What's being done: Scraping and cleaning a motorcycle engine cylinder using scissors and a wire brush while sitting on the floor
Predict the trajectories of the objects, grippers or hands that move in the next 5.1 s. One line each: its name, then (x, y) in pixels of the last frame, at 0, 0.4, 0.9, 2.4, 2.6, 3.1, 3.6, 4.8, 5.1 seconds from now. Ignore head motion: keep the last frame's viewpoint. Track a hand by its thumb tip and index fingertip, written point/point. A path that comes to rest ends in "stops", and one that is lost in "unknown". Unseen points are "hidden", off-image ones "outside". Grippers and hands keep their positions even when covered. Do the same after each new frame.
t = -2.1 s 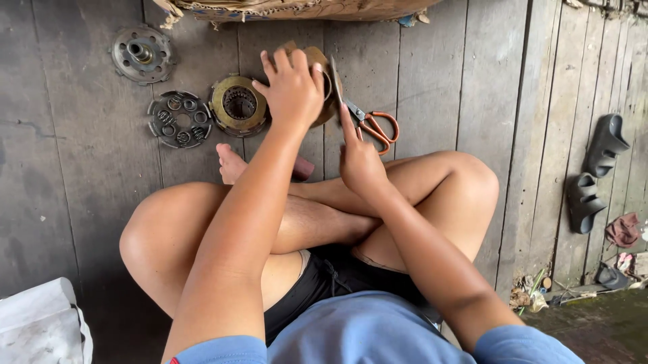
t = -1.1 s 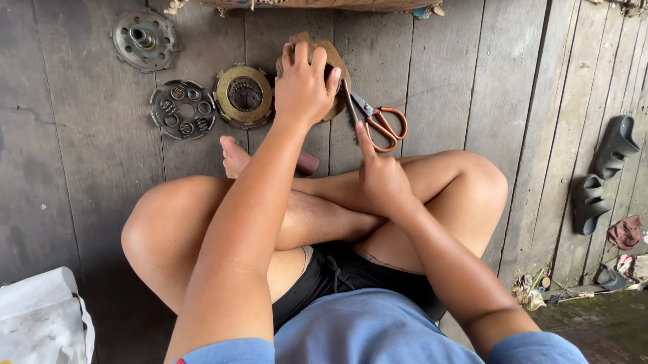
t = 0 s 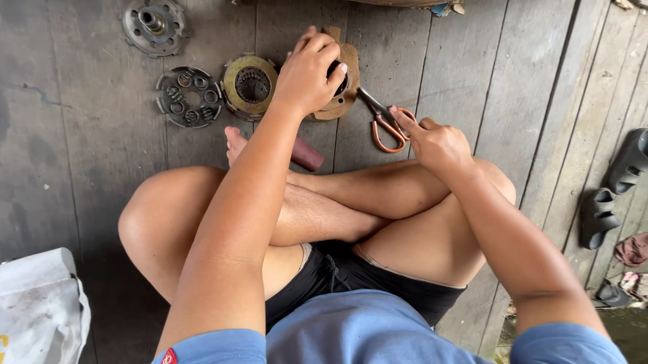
rusty finned engine cylinder: (330, 77) (333, 73) (330, 76) (343, 89) (343, 93) (342, 90) (340, 89) (327, 74) (326, 95)
wire brush: (383, 110) (378, 93) (369, 107) (371, 94) (359, 62) (366, 52) (356, 55) (365, 75) (397, 67)
left hand: (344, 66)/(340, 56) (350, 61)/(324, 47) (347, 60)/(325, 47) (343, 64)/(332, 25) (340, 68)/(335, 27) (364, 87)/(321, 57) (354, 104)/(326, 44) (307, 34)/(292, 34) (319, 50)/(310, 48)
right hand: (412, 134)/(396, 112) (416, 124)/(397, 94) (403, 132)/(384, 105) (389, 128)/(386, 90) (386, 114)/(377, 74) (390, 96)/(381, 58) (393, 92)/(378, 60) (385, 120)/(379, 75) (405, 111)/(407, 69)

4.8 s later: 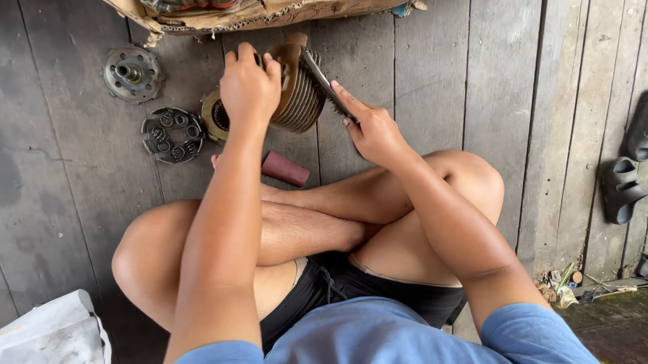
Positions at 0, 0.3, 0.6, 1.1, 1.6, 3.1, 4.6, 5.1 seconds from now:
rusty finned engine cylinder: (291, 88) (292, 108) (288, 106) (297, 101) (296, 94) (285, 102) (298, 87) (305, 92)
wire brush: (324, 84) (354, 71) (342, 85) (335, 91) (334, 88) (324, 85) (341, 107) (332, 76)
left hand: (262, 54)/(249, 56) (276, 67)/(268, 66) (272, 69)/(270, 72) (316, 125)/(298, 74) (320, 113)/(292, 68) (296, 103)/(271, 61) (316, 121)/(286, 49) (313, 130)/(295, 50)
right hand: (352, 124)/(336, 82) (371, 112)/(363, 71) (361, 120)/(356, 78) (362, 122)/(350, 85) (355, 125)/(349, 88) (353, 122)/(340, 84) (361, 146)/(350, 105) (355, 119)/(344, 77)

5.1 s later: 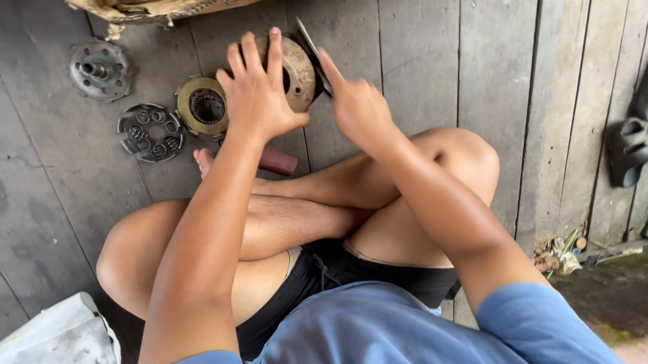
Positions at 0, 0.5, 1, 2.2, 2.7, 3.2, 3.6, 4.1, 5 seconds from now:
wire brush: (315, 56) (317, 18) (299, 38) (339, 76) (339, 75) (318, 30) (359, 60) (331, 54) (354, 93)
left hand: (299, 115)/(272, 29) (295, 114)/(271, 26) (291, 117)/(265, 24) (302, 115)/(292, 26) (300, 107)/(285, 21) (301, 109)/(285, 22) (299, 97)/(267, 14) (300, 78)/(288, 46) (302, 71)/(288, 48)
right hand: (342, 102)/(328, 57) (345, 61)/(328, 16) (330, 77)/(314, 32) (360, 113)/(350, 77) (365, 114)/(353, 78) (342, 73)/(331, 35) (373, 104)/(367, 59) (350, 104)/(345, 57) (380, 116)/(362, 82)

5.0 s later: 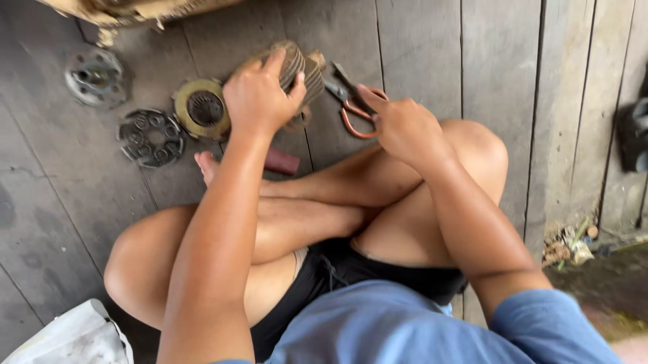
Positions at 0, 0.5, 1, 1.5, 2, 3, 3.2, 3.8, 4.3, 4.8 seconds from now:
rusty finned engine cylinder: (285, 81) (287, 73) (279, 75) (258, 55) (276, 68) (279, 65) (287, 69) stops
wire brush: (350, 88) (353, 46) (327, 68) (351, 31) (314, 57) (308, 40) (316, 53) (325, 69) (314, 48) (307, 26)
left hand: (295, 68)/(279, 44) (301, 75)/(286, 50) (297, 71)/(278, 46) (299, 77)/(286, 47) (314, 95)/(264, 21) (311, 95)/(266, 25) (320, 93)/(271, 33) (321, 88)/(266, 30) (319, 91)/(269, 31) (320, 85)/(265, 29)
right hand: (378, 111)/(358, 76) (363, 94)/(355, 51) (353, 108)/(341, 61) (375, 77)/(365, 27) (349, 105)/(332, 62) (344, 95)/(327, 44) (347, 95)/(330, 49) (348, 110)/(342, 70) (349, 100)/(330, 55) (338, 80)/(326, 34)

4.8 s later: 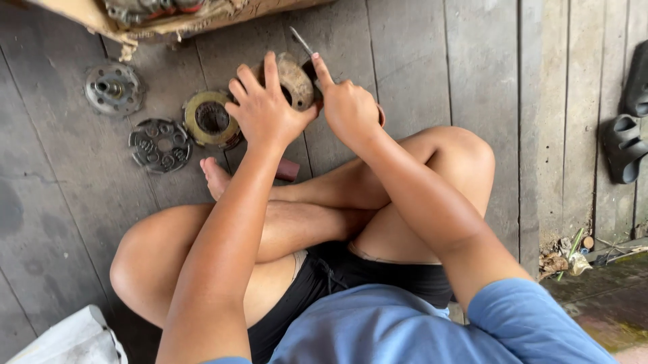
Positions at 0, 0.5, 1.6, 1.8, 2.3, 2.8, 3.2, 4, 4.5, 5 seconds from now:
wire brush: (307, 51) (307, 45) (332, 83) (305, 47) (302, 51) (296, 46) (331, 89) (329, 81) (293, 47) (351, 74)
right hand: (335, 97)/(323, 57) (335, 104)/(323, 56) (364, 126)/(342, 88) (344, 101)/(328, 54) (342, 84)/(317, 49) (329, 60)/(306, 35) (364, 114)/(339, 86) (359, 110)/(336, 80) (344, 65)/(306, 48) (375, 111)/(363, 77)

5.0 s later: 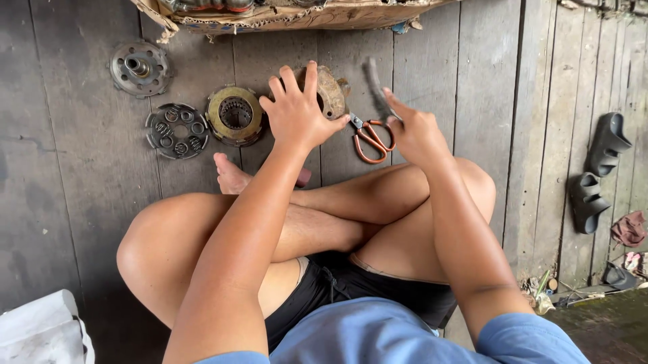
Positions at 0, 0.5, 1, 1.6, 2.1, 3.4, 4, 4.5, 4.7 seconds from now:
rusty finned engine cylinder: (319, 94) (321, 97) (315, 102) (319, 99) (319, 99) (321, 105) (323, 113) (319, 101) (317, 109)
wire brush: (378, 90) (333, 53) (359, 67) (393, 77) (394, 84) (360, 89) (368, 95) (366, 85) (364, 85)
left hand: (343, 119)/(308, 66) (344, 117)/(310, 65) (337, 137)/(319, 67) (336, 131)/(318, 64) (339, 135)/(319, 65) (322, 90)/(297, 79) (324, 92)/(293, 74) (328, 106)/(309, 65) (330, 139)/(320, 67)
right hand: (396, 125)/(388, 94) (361, 92)/(344, 60) (371, 104)/(373, 67) (390, 118)/(400, 78) (393, 95)/(385, 89) (389, 84)/(389, 97) (387, 80)/(386, 103) (381, 67)/(381, 78) (376, 63)/(376, 77)

